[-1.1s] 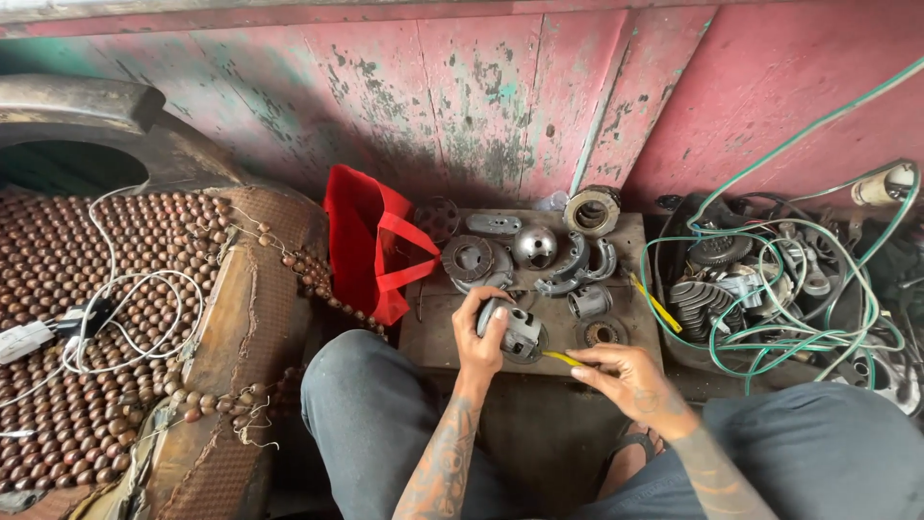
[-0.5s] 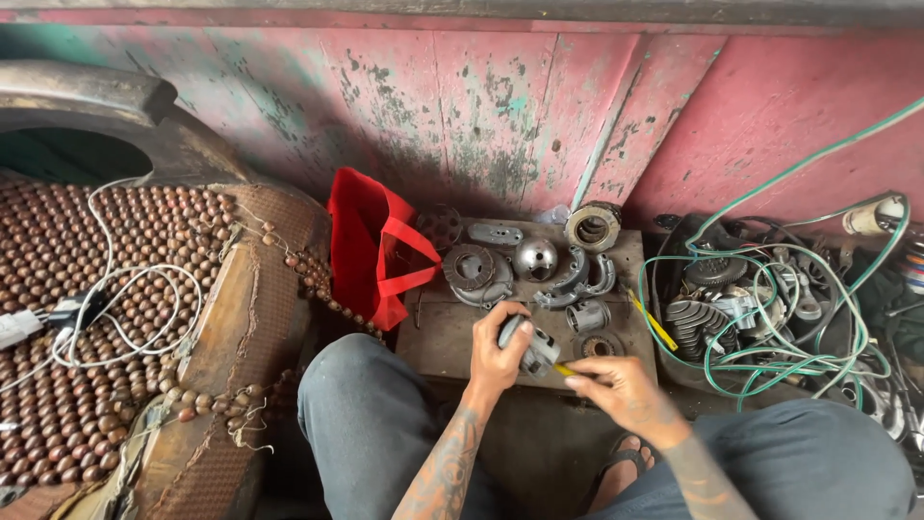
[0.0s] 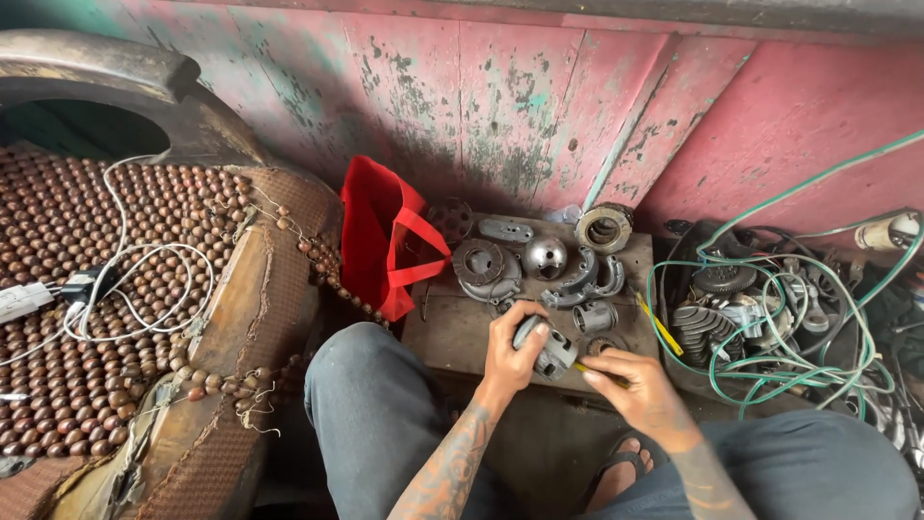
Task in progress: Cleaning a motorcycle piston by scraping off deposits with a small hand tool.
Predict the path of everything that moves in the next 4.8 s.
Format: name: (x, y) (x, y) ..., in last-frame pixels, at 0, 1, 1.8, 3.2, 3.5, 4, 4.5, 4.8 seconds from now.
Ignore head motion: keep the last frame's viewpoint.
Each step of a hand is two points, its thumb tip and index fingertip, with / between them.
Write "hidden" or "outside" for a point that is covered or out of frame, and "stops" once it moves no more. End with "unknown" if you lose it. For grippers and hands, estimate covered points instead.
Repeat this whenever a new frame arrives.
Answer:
gray metal piston: (550, 348) (554, 352) (553, 356) (547, 356) (558, 362) (566, 357) (557, 346) (547, 342)
small yellow scraping tool: (582, 367) (583, 363) (594, 373) (581, 375) (587, 378) (595, 364) (589, 359) (597, 345)
left hand: (545, 326)/(546, 323) (551, 321)/(550, 333) (554, 321)/(547, 339) (545, 322)/(541, 341) (557, 327)/(548, 348) (567, 324)/(563, 337) (558, 316)/(552, 330) (553, 308)/(525, 314)
right hand: (584, 375)/(576, 364) (579, 368)/(577, 354) (583, 374)/(579, 358) (592, 384)/(579, 370) (604, 390)/(591, 372) (608, 374)/(595, 360) (597, 368)/(588, 355) (615, 357)/(609, 352)

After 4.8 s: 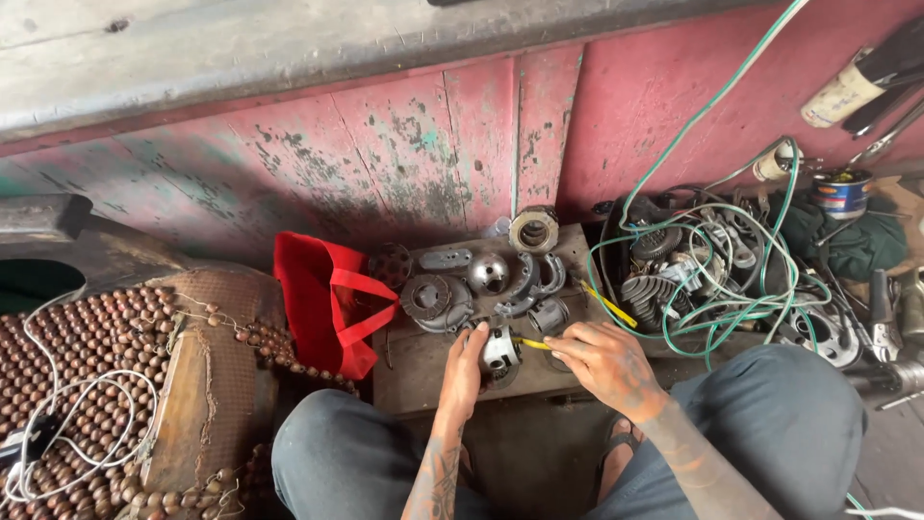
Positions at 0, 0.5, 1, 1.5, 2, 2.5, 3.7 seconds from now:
gray metal piston: (500, 354) (517, 368) (519, 375) (512, 373) (518, 375) (530, 376) (511, 371)
small yellow scraping tool: (536, 344) (556, 348) (562, 348) (530, 381) (540, 385) (561, 379) (543, 375)
left hand: (490, 321)/(476, 332) (508, 338)/(515, 363) (509, 338)/(522, 367) (505, 345)/(506, 366) (517, 350)/(515, 357) (529, 363)/(527, 349) (502, 353)/(504, 348)
right hand: (554, 350)/(548, 347) (555, 350)/(556, 352) (560, 349)/(545, 358) (535, 389)/(540, 390) (542, 389)/(540, 376) (557, 385)/(566, 390) (544, 385)/(539, 371)

